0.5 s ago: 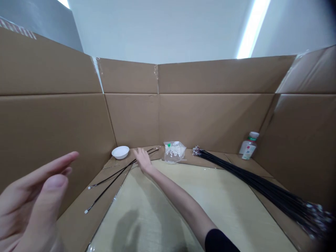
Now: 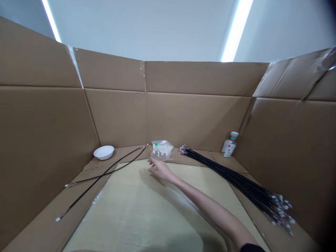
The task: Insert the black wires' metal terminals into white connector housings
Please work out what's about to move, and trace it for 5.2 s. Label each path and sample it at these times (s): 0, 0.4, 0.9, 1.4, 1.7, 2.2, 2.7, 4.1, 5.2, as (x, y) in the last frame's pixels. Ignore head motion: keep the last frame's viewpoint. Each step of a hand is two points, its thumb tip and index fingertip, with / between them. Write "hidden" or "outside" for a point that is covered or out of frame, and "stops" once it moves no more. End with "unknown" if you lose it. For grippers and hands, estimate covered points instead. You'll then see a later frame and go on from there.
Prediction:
black cable with wire terminals: (108, 174) (108, 174) (108, 172) (104, 177) (120, 175) stops
black cable with wire terminals: hidden hidden hidden (230, 156) (239, 153) (241, 156) (248, 155) (206, 179) (253, 209)
right hand: (149, 168)/(149, 163) (213, 166)/(215, 163) (213, 166)/(215, 165) (221, 152)/(222, 152) (233, 145)/(228, 145) (236, 150)/(234, 160) (252, 154)/(249, 165) (204, 155)/(204, 153) (215, 157)/(212, 166)

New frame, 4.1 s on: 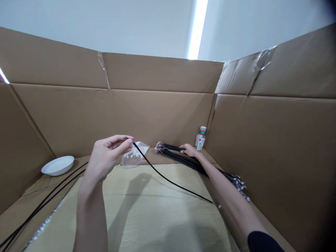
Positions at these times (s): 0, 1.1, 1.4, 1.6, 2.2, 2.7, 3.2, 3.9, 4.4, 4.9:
black cable with wire terminals: (168, 180) (201, 209) (205, 212) (203, 212) (203, 212) (203, 214) (203, 217) (204, 220) (203, 217) (208, 215)
left hand: (134, 141)/(133, 140) (169, 160)/(169, 165) (171, 163)/(171, 164) (164, 163)/(165, 156) (162, 173)/(166, 161) (161, 174)/(165, 161) (160, 174)/(162, 165) (162, 177)/(163, 175) (163, 173)/(163, 175) (167, 170)/(167, 166)
right hand: (178, 152)/(178, 150) (169, 158)/(169, 167) (174, 159)/(172, 166) (173, 161)/(173, 167) (170, 164)/(168, 170) (169, 165)/(166, 173) (170, 164)/(165, 171) (170, 163)/(166, 173) (170, 166)/(171, 174) (175, 166)/(175, 172)

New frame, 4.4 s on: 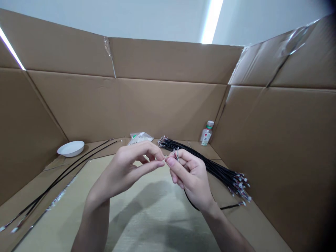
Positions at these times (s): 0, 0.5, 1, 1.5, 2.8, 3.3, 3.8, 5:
black cable with wire terminals: (195, 207) (201, 206) (198, 207) (199, 203) (200, 217) (200, 218) (199, 221) (197, 229)
small white connector housing: (163, 160) (163, 156) (165, 157) (167, 158) (174, 149) (173, 146) (174, 147) (176, 148)
left hand: (161, 163)/(161, 164) (165, 160)/(165, 156) (164, 159)/(170, 158) (171, 158)/(169, 156) (176, 149)/(175, 147) (174, 147)/(168, 140) (176, 148)/(170, 138) (176, 148)/(171, 142)
right hand: (168, 156)/(169, 164) (172, 157)/(173, 162) (173, 155)/(173, 160) (176, 155)/(177, 162) (179, 149)/(182, 162) (177, 148)/(187, 165) (177, 149)/(183, 161) (181, 148)/(184, 159)

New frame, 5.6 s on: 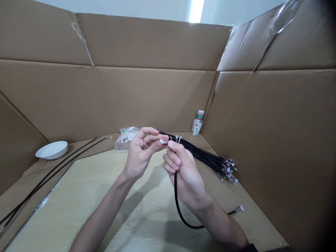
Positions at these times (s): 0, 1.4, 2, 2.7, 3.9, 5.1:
black cable with wire terminals: (184, 221) (184, 220) (184, 219) (181, 216) (178, 209) (188, 197)
small white connector housing: (162, 141) (162, 140) (163, 141) (160, 142) (152, 141) (150, 139)
left hand: (164, 141)/(158, 134) (163, 140)/(157, 136) (163, 142)/(163, 139) (161, 143)/(158, 139) (151, 147)/(156, 136) (147, 144)/(145, 145)
right hand: (168, 140)/(172, 151) (165, 141)/(169, 150) (165, 141)/(172, 154) (161, 143)/(168, 154) (161, 140)/(162, 147) (154, 150)/(163, 144)

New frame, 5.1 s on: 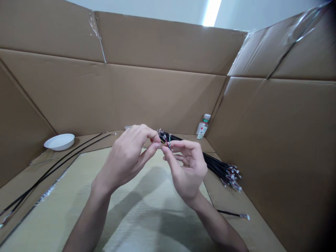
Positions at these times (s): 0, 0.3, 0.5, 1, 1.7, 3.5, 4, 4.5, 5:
black cable with wire terminals: (197, 200) (209, 185) (258, 183) (272, 199) (208, 220) (191, 211) (190, 214) (193, 211) (192, 212)
small white connector housing: (161, 138) (161, 137) (168, 113) (155, 159) hidden (149, 158) (154, 166) (155, 173) (150, 164)
left hand: (157, 143)/(155, 144) (155, 149)/(154, 134) (135, 141)/(132, 121) (151, 158)/(152, 156) (139, 170)/(140, 169) (147, 161)/(144, 146) unknown
right hand: (163, 150)/(173, 145) (167, 142)/(168, 139) (174, 120)/(170, 122) (163, 155)/(163, 167) (138, 177)/(141, 182) (160, 158)/(159, 158) (156, 158)/(157, 165) (155, 162)/(159, 160) (155, 160)/(155, 164)

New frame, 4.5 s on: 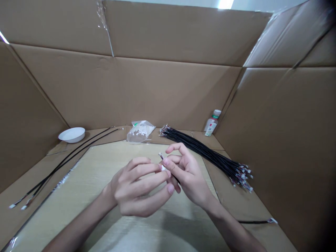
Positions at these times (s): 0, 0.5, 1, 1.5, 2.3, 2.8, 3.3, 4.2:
black cable with wire terminals: (204, 209) (203, 210) (204, 210) (204, 211) (212, 207) (214, 206) (214, 207) (203, 208)
small white connector housing: (163, 168) (158, 158) (157, 157) (157, 158) hidden hidden hidden (164, 161)
left hand: (164, 181)/(170, 190) (155, 162)/(155, 148) (156, 160)/(164, 152) (156, 161)/(164, 150) (153, 159)/(159, 162) (154, 157)/(160, 160) (154, 160)/(163, 162) (156, 165)/(162, 161)
right hand: (164, 157)/(167, 155) (164, 155)/(163, 159) (166, 154)/(165, 159) (165, 154)/(165, 157) (163, 163)/(163, 159) (164, 162)/(161, 161) (163, 160)/(160, 161) (164, 156)/(161, 168)

